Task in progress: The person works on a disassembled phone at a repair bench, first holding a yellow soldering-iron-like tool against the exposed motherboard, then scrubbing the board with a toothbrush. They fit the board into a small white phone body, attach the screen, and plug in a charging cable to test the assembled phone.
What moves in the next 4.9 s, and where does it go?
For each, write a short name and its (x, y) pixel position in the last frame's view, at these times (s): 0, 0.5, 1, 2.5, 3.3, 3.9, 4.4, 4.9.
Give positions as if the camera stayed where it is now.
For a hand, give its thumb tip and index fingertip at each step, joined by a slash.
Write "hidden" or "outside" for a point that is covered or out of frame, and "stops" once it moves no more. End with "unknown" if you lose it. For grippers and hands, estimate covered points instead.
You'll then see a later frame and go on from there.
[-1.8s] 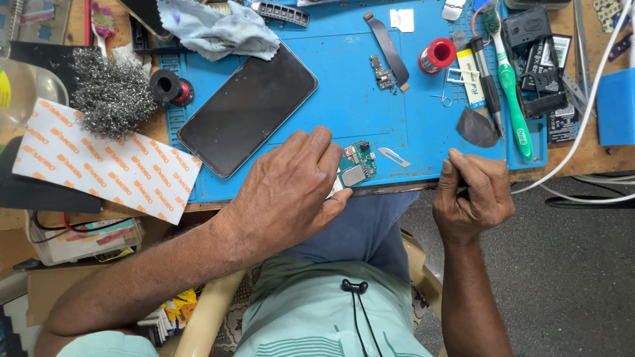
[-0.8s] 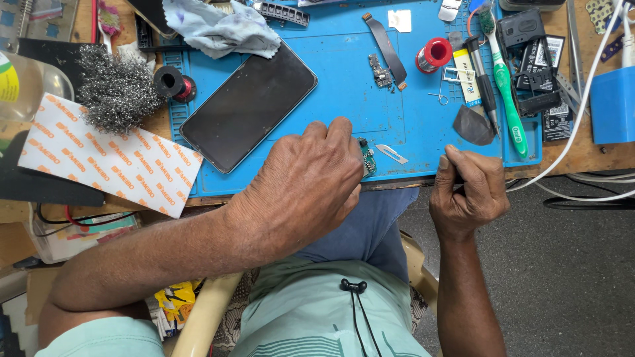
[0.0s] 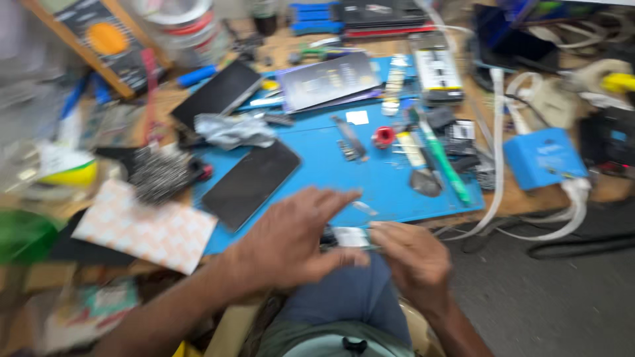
phone circuit board with screen and white keypad: (349, 237) (436, 236) (432, 261) (418, 184) (366, 169) (351, 180) (311, 182) (320, 183)
black phone housing: (454, 139) (454, 139) (454, 139) (382, 171) (351, 166) (344, 164) (311, 179) (319, 181)
black phone battery: (462, 133) (462, 133) (462, 133) (462, 133) (462, 133) (462, 133) (464, 135) (450, 118)
left hand: (360, 262)/(355, 193) (219, 109)/(205, 79) (337, 133)/(329, 115) (365, 155)/(380, 137) (350, 157)/(346, 132) (358, 174)/(336, 153) (291, 162)/(309, 152) (302, 161)/(319, 156)
right hand: (382, 244)/(379, 230) (436, 247)/(429, 244) (429, 280)/(430, 273) (419, 213)/(421, 190) (376, 186)/(383, 163) (363, 208)/(368, 187) (464, 163)/(466, 127) (451, 144)/(463, 112)

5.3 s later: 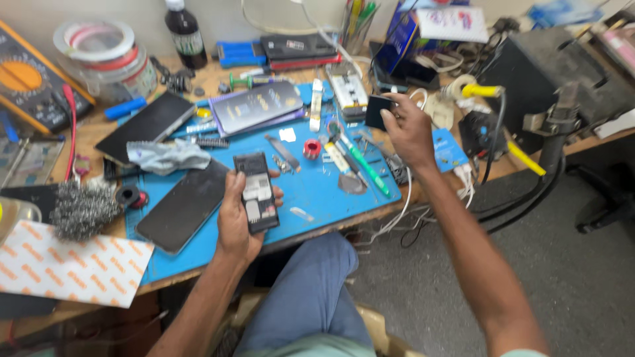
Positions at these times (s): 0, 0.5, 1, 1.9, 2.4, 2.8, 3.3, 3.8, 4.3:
phone circuit board with screen and white keypad: (258, 194) (268, 196) hidden hidden hidden (297, 183) (279, 188) (270, 210) (298, 259)
black phone housing: (256, 192) (267, 190) (274, 194) (274, 194) (266, 194) (298, 186) (278, 192) (270, 212) (301, 259)
black phone battery: (380, 112) (336, 155) (275, 205) (275, 202) (271, 203) hidden hidden hidden hidden
white multi-head charging cable: (417, 218) (417, 218) (417, 218) (417, 218) (417, 218) (417, 218) (417, 218) (459, 211) (410, 224)
left hand: (239, 175)/(255, 170) (247, 174)/(268, 168) (252, 180)/(272, 172) (252, 181)/(274, 170) (243, 174)/(265, 164) (291, 202)/(276, 171) (282, 212)/(279, 186) (278, 231)/(275, 205) (301, 278)/(301, 254)
right hand: (382, 109)/(383, 92) (340, 154)/(343, 135) (283, 194)/(281, 179) (279, 219)/(281, 181) (263, 234)/(274, 184) (304, 207)/(302, 190) (311, 215)/(312, 194) (465, 215)/(456, 212) (404, 241)/(401, 236)

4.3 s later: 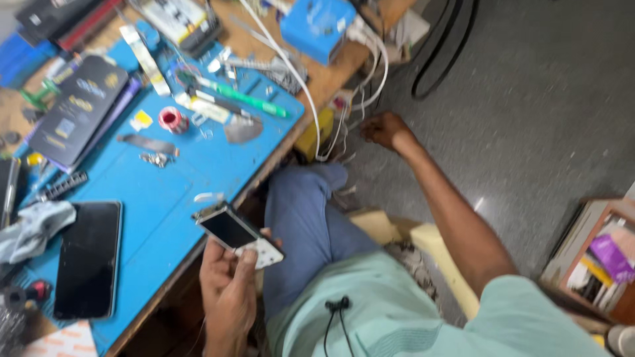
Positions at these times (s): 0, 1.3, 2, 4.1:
phone circuit board with screen and white keypad: (238, 234) (407, 133) (298, 207) (255, 242)
black phone housing: (241, 232) (407, 136) (301, 207) (265, 237)
white multi-head charging cable: (359, 111) (351, 92) (363, 108) hidden
left hand: (250, 251)/(242, 226) (397, 159)/(399, 128) (306, 220)/(304, 193) (261, 260)/(259, 225)
right hand: (362, 132)/(358, 128) (362, 196)/(360, 166) (334, 113)/(348, 94) unknown

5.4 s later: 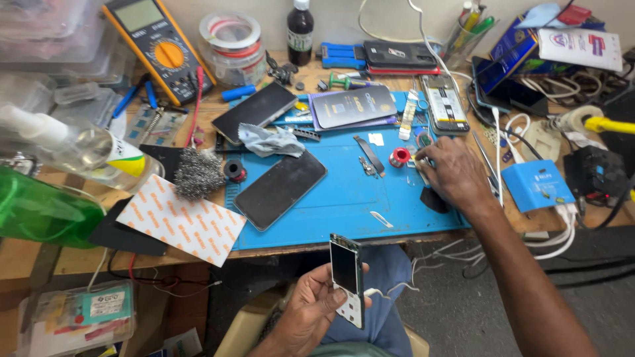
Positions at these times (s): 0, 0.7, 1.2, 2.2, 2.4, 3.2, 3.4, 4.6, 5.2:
phone circuit board with screen and white keypad: (347, 281) (337, 281) (337, 280) (371, 275) (395, 290) (365, 208) (364, 206) (363, 211) (374, 215)
black phone housing: (358, 282) (346, 284) (347, 283) (373, 277) (397, 292) (364, 211) (363, 209) (363, 214) (373, 218)
white multi-head charging cable: (397, 288) (401, 285) (397, 286) (391, 292) (376, 261) (430, 263) (420, 267) (400, 261) (407, 266)
small white SIM tray: hidden (437, 133) (440, 136) (338, 172) stops
left hand: (344, 292)/(355, 270) (337, 288)/(348, 267) (336, 288)/(347, 266) (359, 292)/(372, 269) (380, 306)/(392, 283) (373, 230)/(362, 198) (373, 226)/(364, 195) (374, 231)/(369, 206) (384, 235)/(378, 209)
right hand: (419, 168)/(421, 158) (442, 146)/(445, 133) (443, 141)/(447, 131) (386, 258)/(369, 255) (390, 269)/(375, 263) (436, 258)/(420, 251) (423, 260)/(410, 251) (399, 261)/(401, 245) (406, 267)/(411, 251)

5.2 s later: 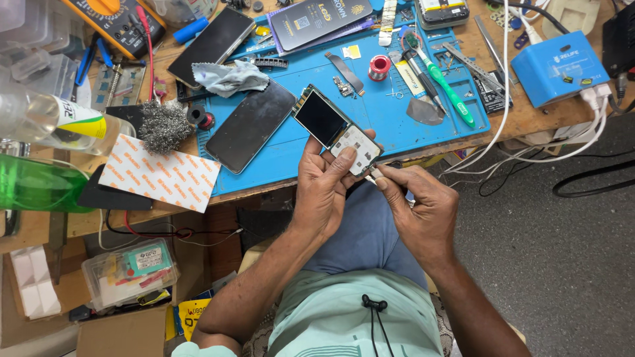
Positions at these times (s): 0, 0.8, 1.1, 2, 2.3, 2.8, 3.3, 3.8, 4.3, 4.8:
phone circuit board with screen and white keypad: (337, 131) (341, 135) (349, 137) (456, 198) (468, 210) (440, 196) (340, 180) (437, 234) (452, 228) (545, 220)
black phone housing: (337, 134) (341, 138) (348, 140) (455, 200) (467, 212) (440, 198) (342, 180) (436, 236) (451, 230) (544, 223)
white multi-head charging cable: (379, 178) (384, 182) (386, 188) (445, 253) (454, 265) (451, 259) (446, 259) (498, 276) (478, 299) (481, 277)
left hand: (348, 150)/(344, 124) (360, 160)/(351, 129) (365, 168)/(356, 133) (445, 213)/(445, 204) (452, 223)/(453, 212) (445, 220)/(439, 197) (364, 211)/(355, 177) (445, 255)/(447, 232) (456, 255)/(458, 235) (570, 118)/(592, 62)
right hand: (379, 180)/(382, 163) (382, 185)/(386, 171) (383, 190)/(387, 182) (457, 221)/(454, 208) (467, 234)/(467, 215) (447, 235)/(440, 233) (447, 242)/(439, 231) (521, 238)/(516, 232) (476, 246)/(460, 243) (539, 239)/(516, 235)

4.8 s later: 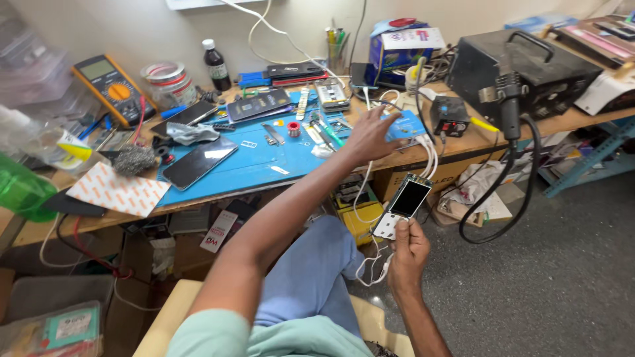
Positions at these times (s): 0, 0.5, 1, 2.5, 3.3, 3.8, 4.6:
phone circuit board with screen and white keypad: (403, 207) (396, 206) (395, 205) (375, 213) stops
black phone housing: (403, 209) (396, 208) (395, 207) (374, 215) stops
white multi-head charging cable: (373, 266) (376, 264) (373, 262) (379, 258) (416, 229) (386, 254) (380, 258)
white single-plug charging cable: (365, 178) (365, 178) (365, 178) (369, 147) (365, 154) stops
left hand: (404, 143)/(402, 110) (401, 152)/(401, 115) (404, 142)/(413, 118) (374, 85)/(360, 79) (366, 74)/(358, 75) (361, 79)/(351, 79) (364, 69)/(356, 72)
right hand: (402, 222)/(391, 225) (398, 221)/(389, 215) (396, 221)/(388, 221) (378, 224)/(376, 228) stops

